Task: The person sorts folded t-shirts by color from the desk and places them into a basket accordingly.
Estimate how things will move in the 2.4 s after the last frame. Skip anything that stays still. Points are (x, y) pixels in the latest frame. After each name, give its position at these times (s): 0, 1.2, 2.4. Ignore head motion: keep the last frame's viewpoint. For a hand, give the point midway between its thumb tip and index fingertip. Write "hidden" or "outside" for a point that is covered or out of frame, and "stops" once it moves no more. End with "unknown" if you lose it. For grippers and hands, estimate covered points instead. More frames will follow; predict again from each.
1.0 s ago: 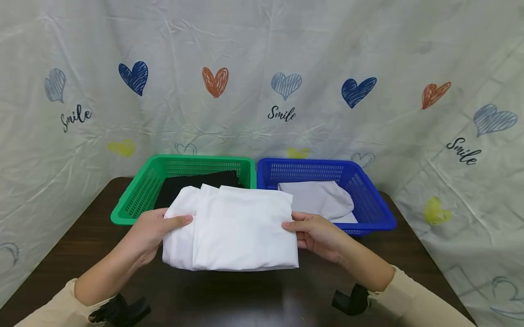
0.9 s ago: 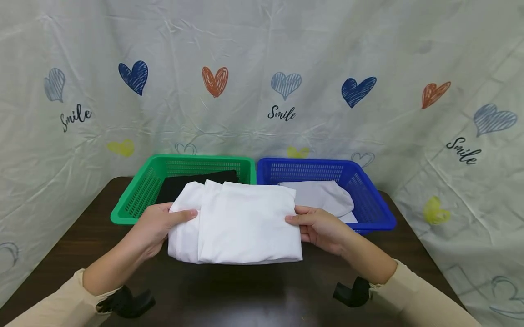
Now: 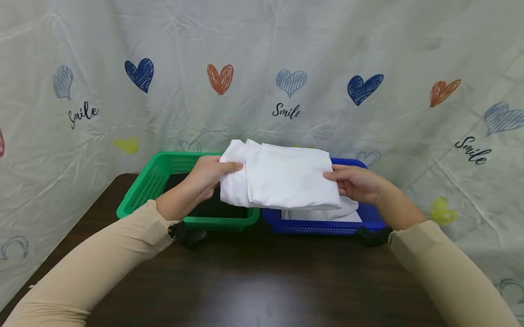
folded white t-shirt: (281, 176) (310, 156) (321, 181)
left hand: (246, 166) (279, 146) (291, 172)
right hand: (329, 172) (353, 151) (363, 172)

